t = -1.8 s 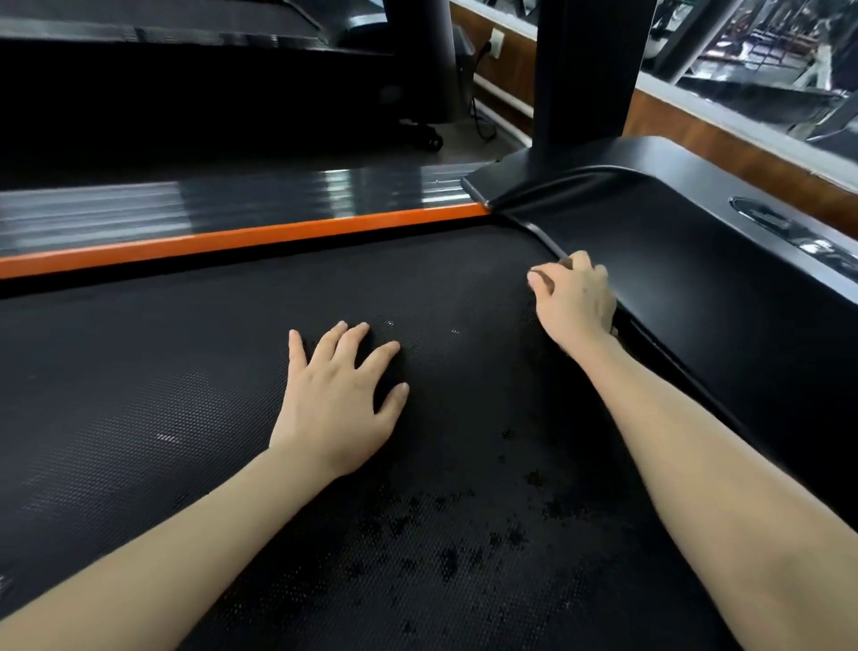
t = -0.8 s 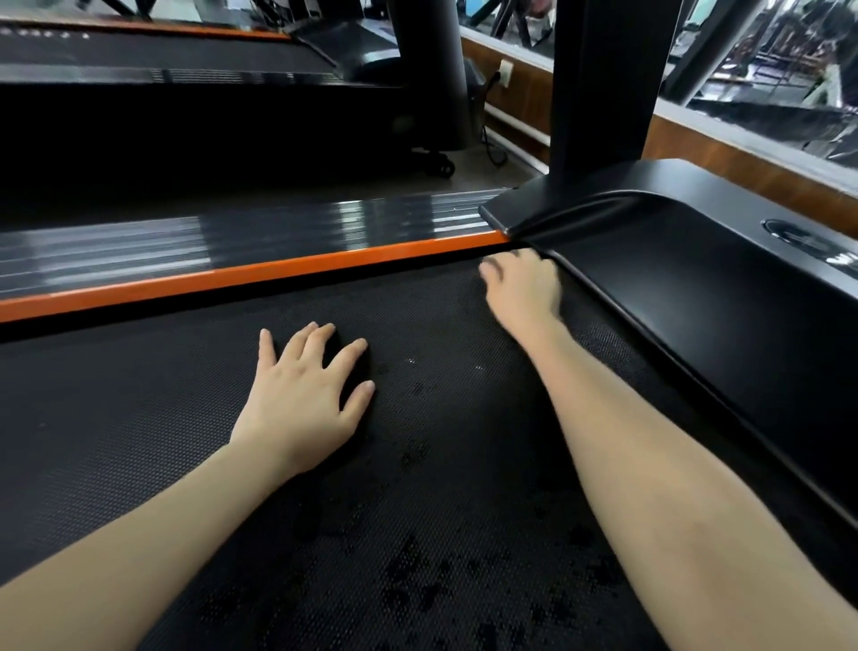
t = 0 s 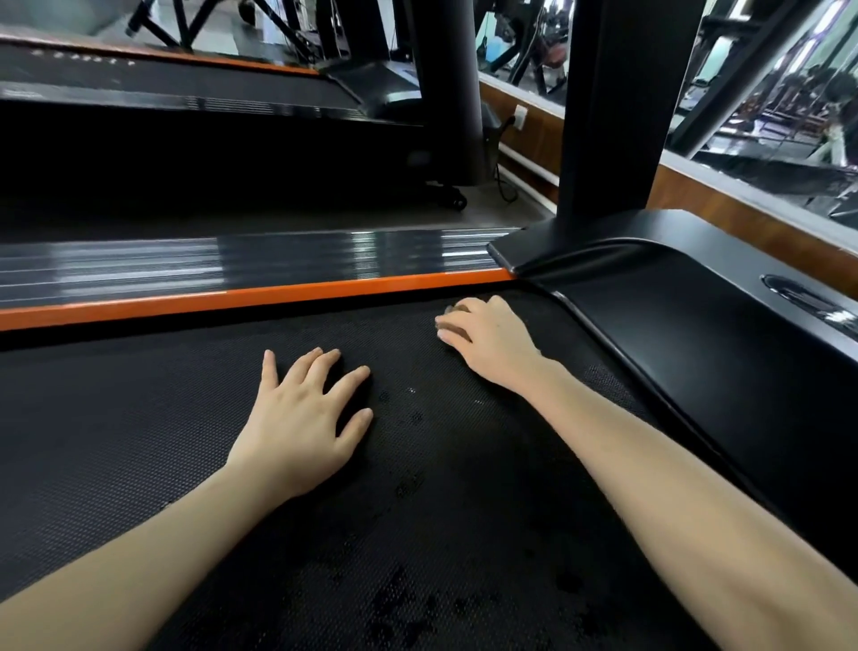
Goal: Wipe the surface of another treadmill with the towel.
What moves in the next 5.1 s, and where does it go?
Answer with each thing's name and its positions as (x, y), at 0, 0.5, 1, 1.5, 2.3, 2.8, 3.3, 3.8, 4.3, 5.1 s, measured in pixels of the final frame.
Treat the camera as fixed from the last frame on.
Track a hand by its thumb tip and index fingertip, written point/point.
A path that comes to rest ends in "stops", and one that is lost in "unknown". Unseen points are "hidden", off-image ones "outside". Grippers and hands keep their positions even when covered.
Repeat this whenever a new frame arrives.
small brown towel: (463, 323) (474, 465) (494, 456) (492, 412) outside outside outside outside (534, 519) (492, 426)
left hand: (368, 411)/(356, 386) (370, 409)/(364, 364) (366, 409)/(358, 366) outside/(374, 593) outside/(375, 588) outside/(371, 586) outside/(371, 587) (378, 593)/(359, 524) (375, 502)/(367, 428) (370, 501)/(369, 433)
right hand: (437, 326)/(434, 316) (458, 491)/(445, 468) (471, 457)/(466, 438) (473, 410)/(473, 394) outside outside outside outside/(578, 642) (494, 526)/(504, 483) (463, 422)/(467, 408)

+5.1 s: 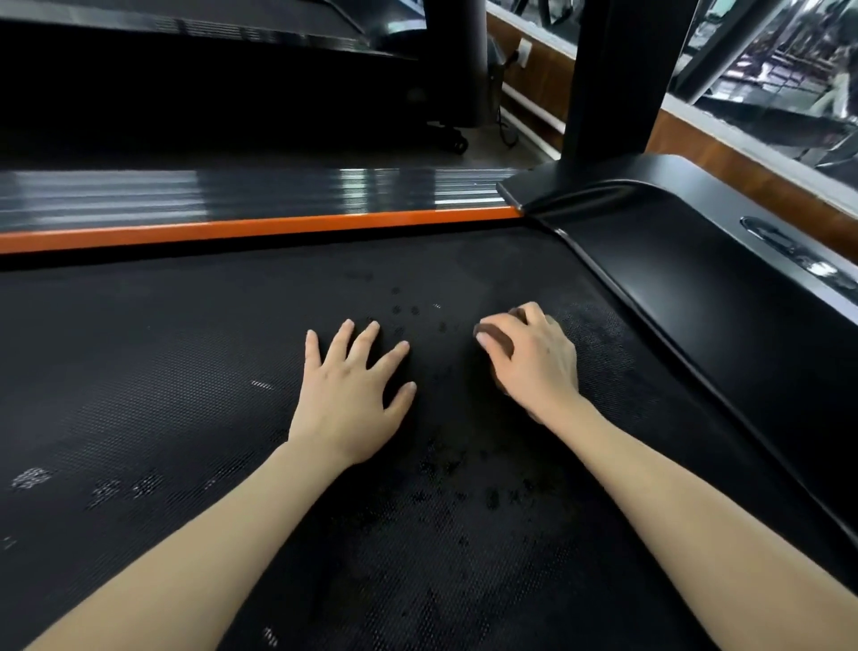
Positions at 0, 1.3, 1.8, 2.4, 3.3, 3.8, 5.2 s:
small brown towel: (504, 336) (471, 293) (437, 288) (463, 251) (412, 274) (424, 265) (460, 549)
left hand: (415, 381)/(405, 338) (379, 339)/(371, 299) (381, 337)/(371, 303) (381, 341)/(369, 315) (379, 337)/(371, 297) (380, 336)/(372, 300) (314, 617)/(297, 533)
right hand: (481, 332)/(483, 322) (454, 293)/(454, 284) (419, 291)/(420, 280) (460, 233)/(471, 217) (391, 285)/(390, 264) (406, 273)/(406, 259) (437, 587)/(425, 541)

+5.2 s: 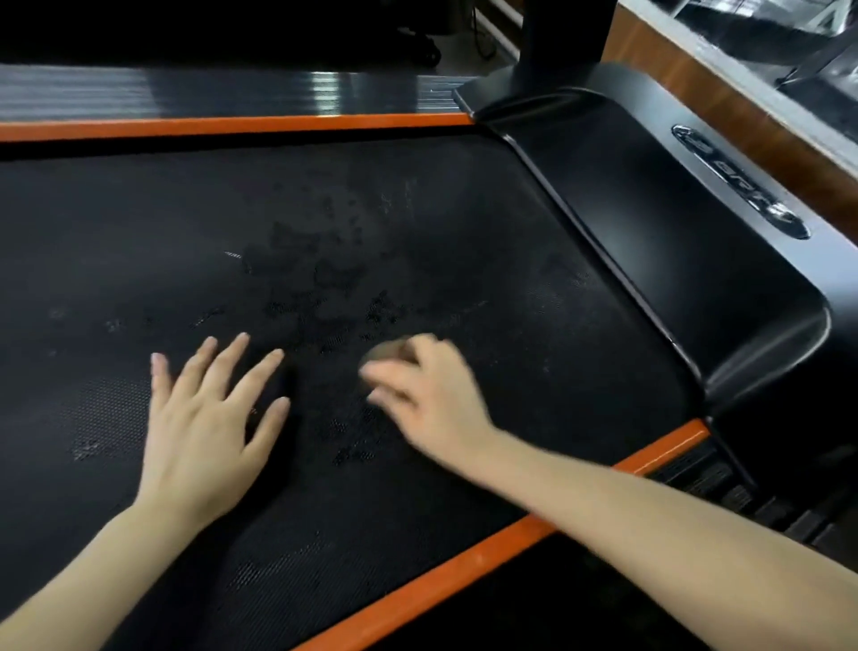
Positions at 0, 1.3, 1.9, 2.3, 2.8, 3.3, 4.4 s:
small brown towel: (393, 365) (399, 322) (439, 284) (343, 327) (355, 272) (328, 269) (360, 198)
left hand: (285, 398)/(272, 359) (255, 400)/(241, 362) (212, 289)/(188, 253) (219, 295)/(196, 262) (222, 301)/(197, 274) (222, 302)/(197, 277) (206, 230)/(203, 208)
right hand: (374, 384)/(369, 363) (379, 338)/(374, 322) (422, 289)/(423, 273) (325, 344)/(325, 329) (332, 275)/(341, 246) (297, 276)/(314, 265) (345, 204)/(354, 187)

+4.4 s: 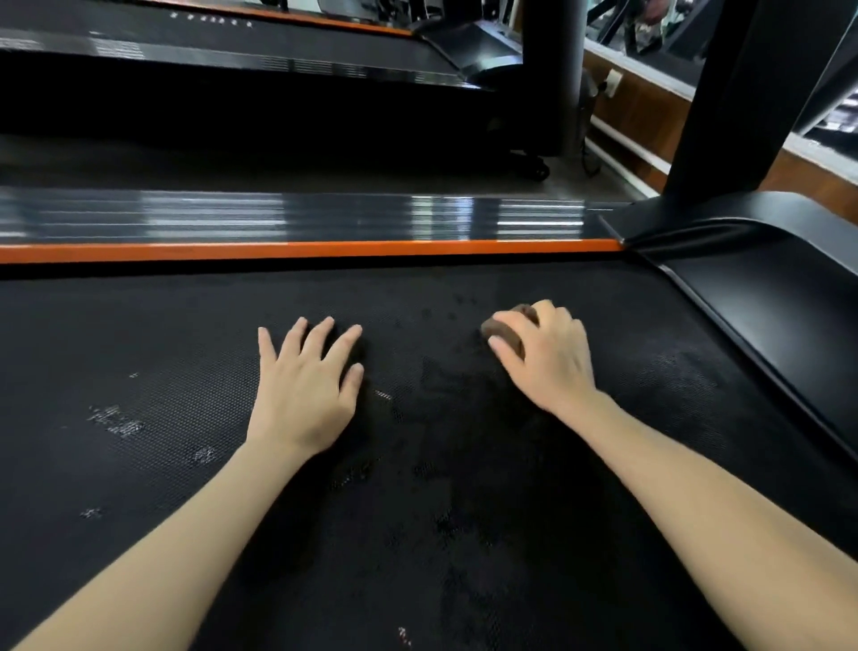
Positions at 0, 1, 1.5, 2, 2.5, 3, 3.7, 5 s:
small brown towel: (511, 329) (498, 276) (500, 261) (420, 268) (432, 391) (469, 458) (661, 637) outside
left hand: (359, 361)/(351, 330) (358, 370)/(352, 348) (357, 373)/(349, 355) (356, 372)/(351, 352) (357, 363)/(355, 328) (356, 364)/(354, 329) outside/(342, 588) outside/(282, 584)
right hand: (495, 335)/(503, 316) (488, 274)/(503, 261) (488, 262)/(519, 248) (401, 262)/(422, 249) (411, 403)/(411, 364) (448, 473)/(448, 435) outside/(653, 588) outside

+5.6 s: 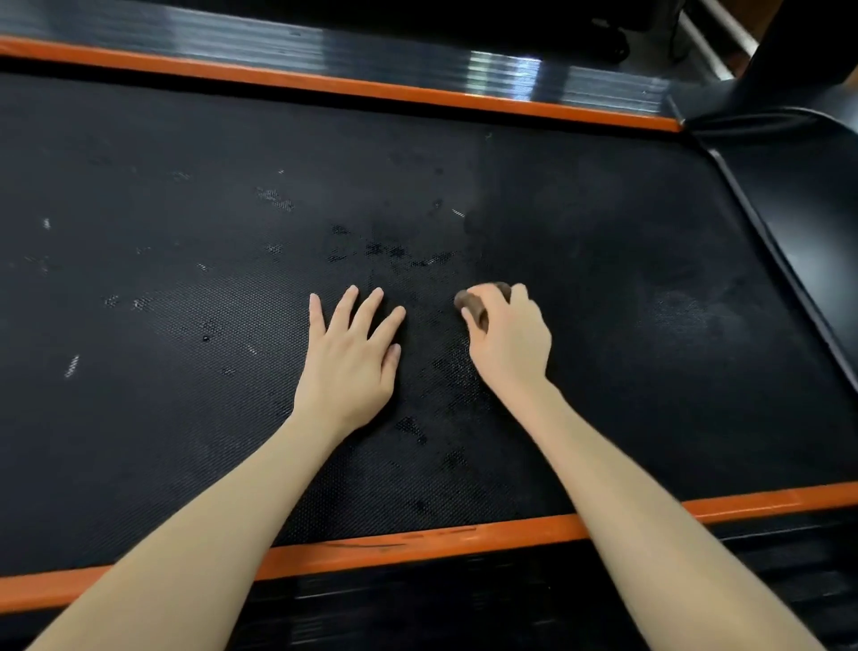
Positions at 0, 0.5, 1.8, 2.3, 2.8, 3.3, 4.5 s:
small brown towel: (481, 305) (483, 351) (479, 365) (463, 175) (461, 186) (480, 181) (486, 188)
left hand: (396, 343)/(393, 314) (395, 343)/(393, 312) (379, 267)/(380, 237) (387, 225)/(383, 193) (384, 225)/(382, 197) (386, 226)/(381, 202) (376, 188)/(373, 169)
right hand: (466, 305)/(473, 287) (463, 360)/(466, 343) (454, 389)/(469, 345) (448, 175)/(461, 160) (448, 193)/(449, 185) (465, 183)/(470, 176) (472, 194)/(473, 184)

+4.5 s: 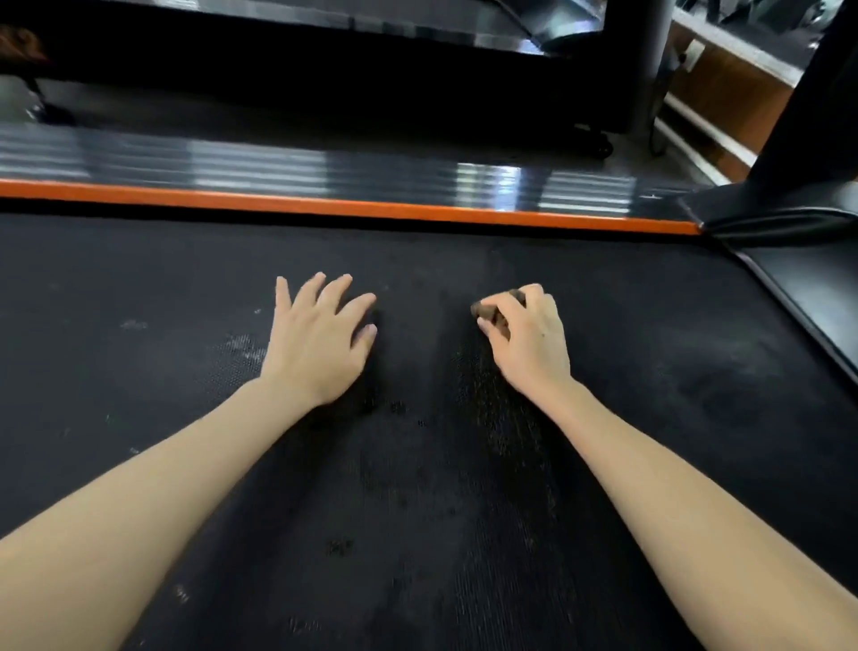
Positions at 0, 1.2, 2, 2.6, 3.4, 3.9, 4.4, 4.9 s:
small brown towel: (499, 311) (409, 235) (460, 289) (529, 355) (448, 552) (416, 468) (347, 546) outside
left hand: (369, 322)/(365, 297) (359, 309)/(354, 279) (358, 309)/(353, 279) (353, 307)/(350, 275) (223, 528)/(227, 466) (223, 544)/(224, 457) (223, 535)/(231, 457) (177, 522)/(214, 457)
right hand: (483, 319)/(483, 307) (396, 239)/(416, 216) (434, 295)/(443, 276) (508, 354)/(517, 335) (426, 592)/(419, 532) (394, 498)/(391, 460) (317, 571)/(326, 517) outside/(405, 590)

